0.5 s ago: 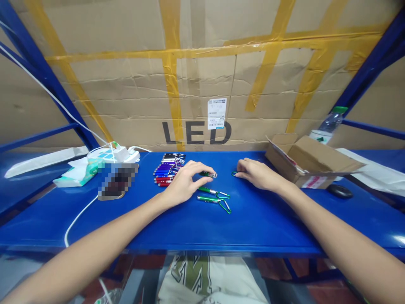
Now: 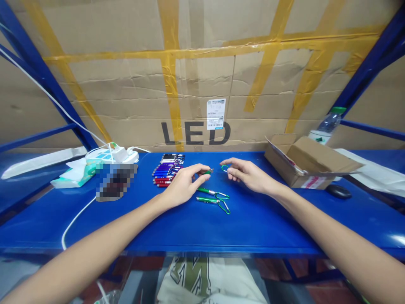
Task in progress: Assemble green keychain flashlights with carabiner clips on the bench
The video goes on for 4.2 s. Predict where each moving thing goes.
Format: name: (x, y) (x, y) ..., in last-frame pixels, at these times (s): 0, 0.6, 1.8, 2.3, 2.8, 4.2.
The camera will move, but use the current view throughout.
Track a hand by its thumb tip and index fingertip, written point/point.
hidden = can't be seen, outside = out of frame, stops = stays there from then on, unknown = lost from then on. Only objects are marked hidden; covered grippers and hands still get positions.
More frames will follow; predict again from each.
green keychain flashlight: (205, 171) (206, 174) (202, 177) (207, 183) stops
green carabiner clip: (225, 168) (216, 176) (221, 176) (221, 186) (223, 186) hidden
green flashlight with carabiner: (212, 201) (212, 201) (212, 201) (212, 201) (212, 192) (211, 192)
left hand: (210, 175)/(212, 172) (214, 178)/(216, 174) (207, 178)/(207, 174) (214, 193)/(215, 181) (212, 196)/(212, 185) (211, 193)/(213, 189)
right hand: (225, 169)/(222, 168) (217, 182)/(213, 183) (224, 174)/(221, 177) (221, 180)/(217, 181) (222, 192)/(220, 187) (222, 188)/(223, 188)

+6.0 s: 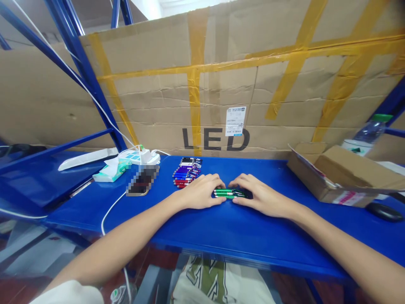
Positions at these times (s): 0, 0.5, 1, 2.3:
green keychain flashlight: (223, 191) (227, 190) (237, 183) (234, 179)
green flashlight with carabiner: (227, 193) (231, 193) (239, 187) (236, 182)
green flashlight with carabiner: (227, 197) (231, 196) (239, 189) (236, 184)
left hand: (226, 199)/(226, 191) (228, 200)/(226, 192) (228, 182)/(227, 176) (199, 151)/(217, 159)
right hand: (234, 200)/(229, 190) (233, 200)/(232, 192) (238, 191)/(237, 187) (239, 186)/(229, 181)

